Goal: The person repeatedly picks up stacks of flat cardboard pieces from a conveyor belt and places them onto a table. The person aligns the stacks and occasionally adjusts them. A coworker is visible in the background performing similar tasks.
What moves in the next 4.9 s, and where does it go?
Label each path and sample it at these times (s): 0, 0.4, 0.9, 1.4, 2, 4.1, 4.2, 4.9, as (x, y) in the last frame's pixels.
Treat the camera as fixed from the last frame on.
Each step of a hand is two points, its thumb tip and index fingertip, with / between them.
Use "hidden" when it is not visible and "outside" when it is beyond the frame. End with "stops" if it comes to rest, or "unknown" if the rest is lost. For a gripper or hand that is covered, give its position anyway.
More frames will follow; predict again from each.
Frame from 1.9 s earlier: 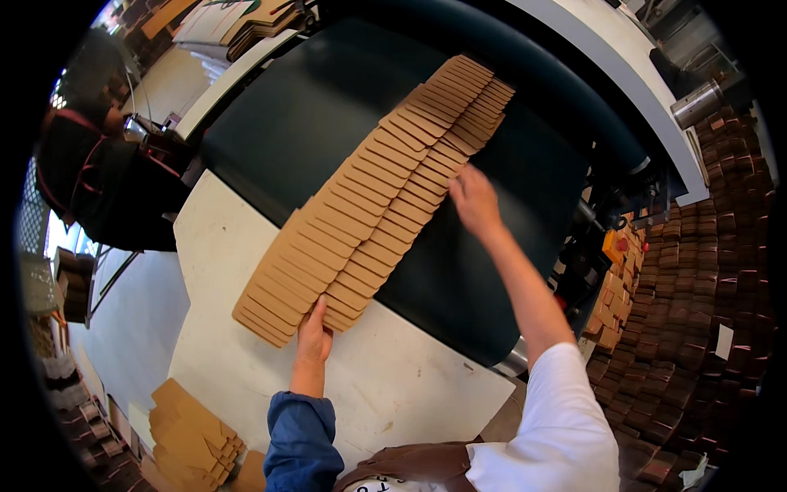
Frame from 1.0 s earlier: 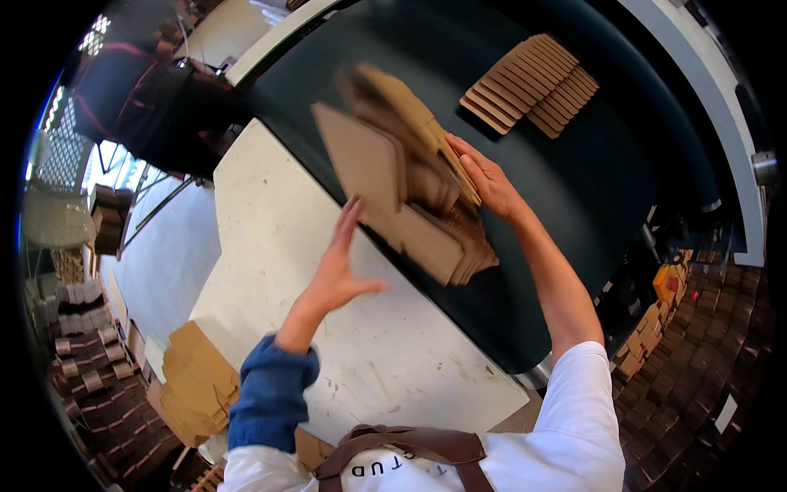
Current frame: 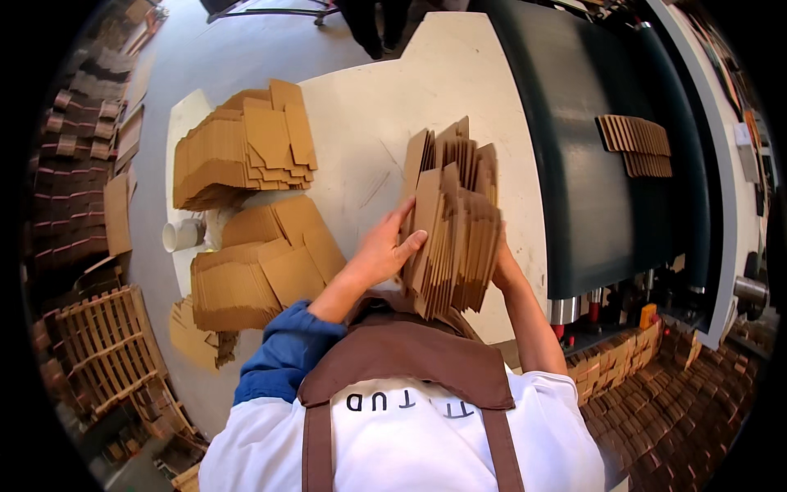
left hand: (426, 236)/(415, 199) (448, 262)/(446, 225) (244, 156)/(234, 130) (242, 164)/(240, 138) (242, 164)/(243, 137) (232, 163)/(229, 137) (232, 163)/(229, 137) (226, 162)/(221, 141)
right hand: (495, 221)/(470, 216) (513, 242)/(503, 251) (368, 130)/(379, 121) (259, 133)/(286, 112) (261, 130)/(278, 111) (243, 145)/(257, 129) (243, 146)/(256, 129) (254, 140)/(251, 131)

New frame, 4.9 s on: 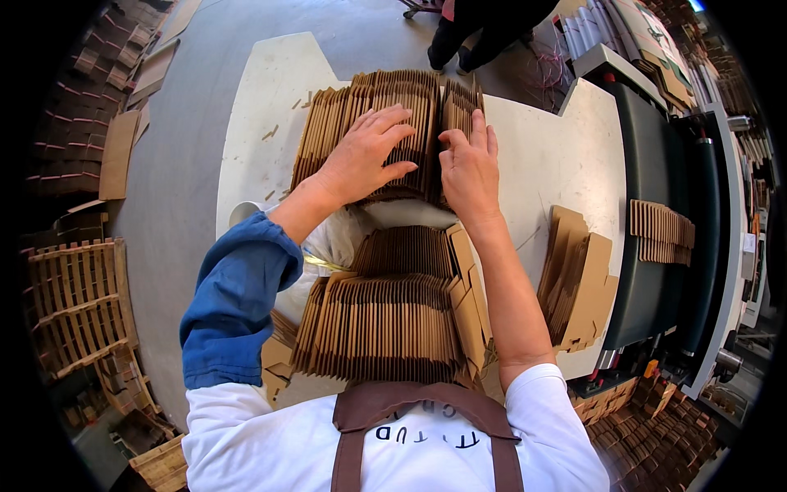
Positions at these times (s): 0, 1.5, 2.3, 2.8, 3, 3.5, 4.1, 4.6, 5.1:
left hand: (411, 165)/(412, 133) (386, 150)/(391, 126) (387, 146)/(387, 123) (383, 151)/(373, 115) (377, 160)/(384, 138) (382, 157)/(388, 136) (371, 158)/(370, 131) (383, 159)/(381, 136) (371, 166)/(348, 131)
right hand: (448, 151)/(447, 137) (446, 150)/(445, 127) (427, 145)/(435, 125) (416, 148)/(434, 125) (414, 148)/(431, 124) (407, 149)/(431, 124) (412, 151)/(432, 124) (403, 141)/(432, 123) (400, 143)/(434, 122)

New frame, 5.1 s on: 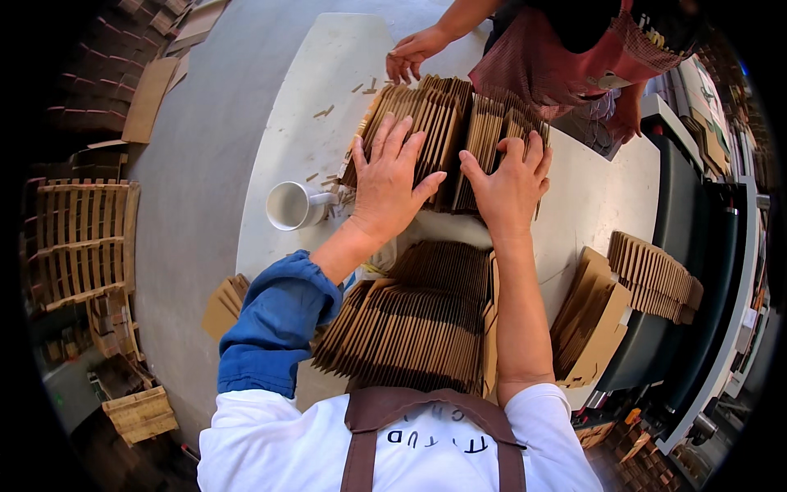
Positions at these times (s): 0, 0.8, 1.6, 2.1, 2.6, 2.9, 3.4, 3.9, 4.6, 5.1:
thick stack of flat cardboard blanks: (445, 144) (444, 145) (440, 143) (445, 140) (440, 140) (441, 141) (441, 142) (442, 142) (437, 156) (491, 179)
left hand: (436, 176)/(420, 135) (426, 167)/(423, 142) (430, 177)/(401, 133) (415, 161)/(408, 151) (407, 165)/(381, 127) (406, 164)/(383, 128) (406, 165)/(385, 130) (407, 165)/(383, 134) (391, 151)/(379, 127) (432, 172)/(434, 143)

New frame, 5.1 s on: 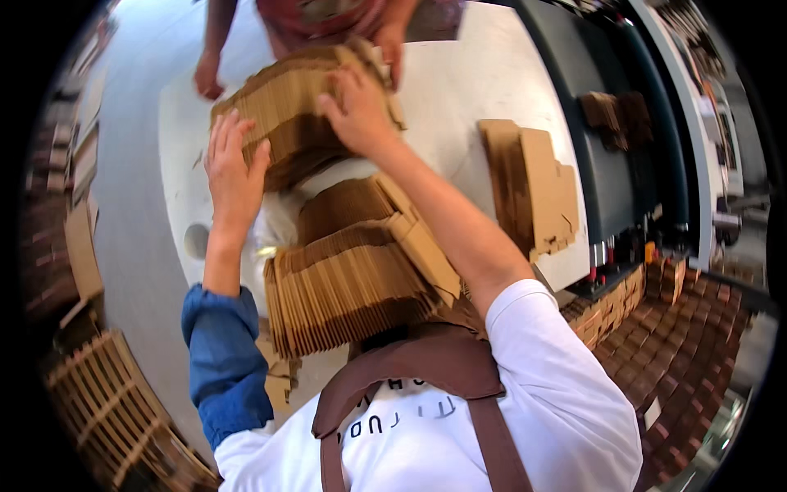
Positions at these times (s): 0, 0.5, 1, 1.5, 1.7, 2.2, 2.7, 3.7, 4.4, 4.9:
small stack of flat cardboard blanks: (531, 187) (531, 187) (513, 193) (486, 190) stops
thick stack of flat cardboard blanks: (301, 113) (375, 109) (375, 109) hidden hidden hidden hidden hidden hidden hidden
thick stack of flat cardboard blanks: (357, 268) (357, 268) (357, 268) (357, 268) (357, 268) (331, 275) (379, 253) (344, 128) (298, 112) (298, 112)
left hand: (261, 142)/(249, 121) (555, 280)/(566, 258) (516, 196)/(491, 183) (475, 180)/(443, 183) (490, 179)/(460, 179) (271, 298)/(241, 301) (321, 292)/(323, 279) (263, 153)/(280, 149) (353, 152)/(352, 132) (422, 176)/(394, 167)
right hand: (323, 101)/(332, 77) (582, 193)/(578, 201) (556, 177)/(533, 185) (529, 171)/(539, 170) (554, 166)/(540, 171) (492, 204)/(479, 188) (441, 219)/(426, 210) (411, 103)/(400, 111) (431, 120)/(437, 110) (544, 177)/(526, 184)

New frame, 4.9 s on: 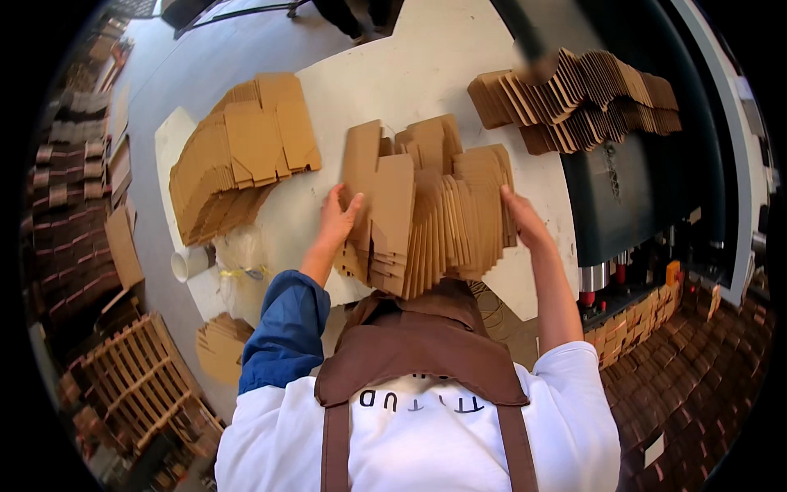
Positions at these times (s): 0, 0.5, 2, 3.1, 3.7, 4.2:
small stack of flat cardboard blanks: (424, 207) (378, 228) (278, 255) stops
large batch of flat cardboard blanks: (573, 103) (573, 103) (570, 105) (612, 87) (583, 88) (610, 80)
left hand: (359, 196)/(341, 185) (335, 221)/(359, 216) (488, 147)/(477, 144) (541, 102)/(535, 92) (472, 134)/(456, 142) (504, 90)/(492, 84)
right hand: (507, 186)/(494, 192) (427, 197)/(424, 188) (491, 246)/(490, 237) (632, 115)/(632, 108) (616, 114)/(618, 106) (619, 115)/(623, 106)

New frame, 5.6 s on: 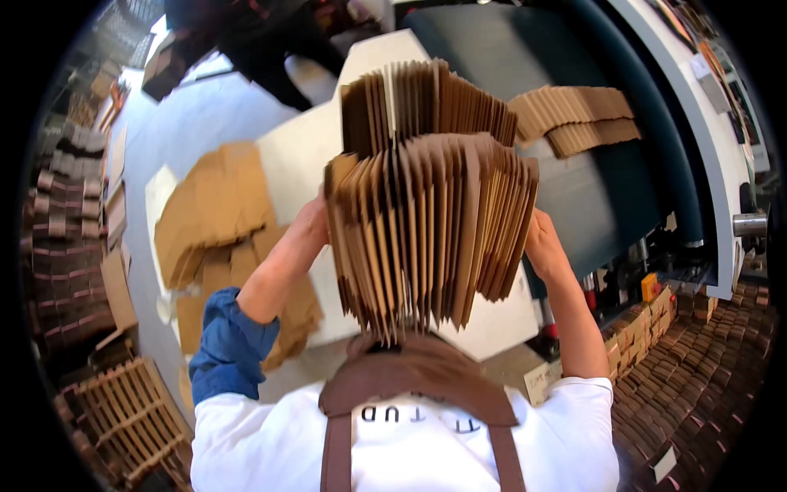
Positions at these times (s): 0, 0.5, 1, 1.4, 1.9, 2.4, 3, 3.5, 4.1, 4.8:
large batch of flat cardboard blanks: (428, 197) (392, 266) (394, 253) (399, 253) (379, 259) (422, 267) (408, 240) (403, 252) (409, 250) (375, 254)
left hand: (339, 195)/(356, 192) (333, 255)/(327, 228) (345, 276)/(345, 247) (340, 269)/(339, 245) (369, 264)/(343, 230) (442, 279)/(423, 245) (565, 177)/(562, 171) (528, 158)/(540, 166) (476, 238)/(473, 215) (312, 280)/(307, 253)
right hand: (518, 203)/(498, 213) (462, 288)/(472, 263) (474, 266)/(471, 256) (473, 247)/(463, 245) (454, 250)/(420, 253) (466, 262)/(478, 220) (465, 282)/(477, 242) (456, 289)/(471, 266) (466, 237)/(474, 216) (456, 246)/(437, 250)

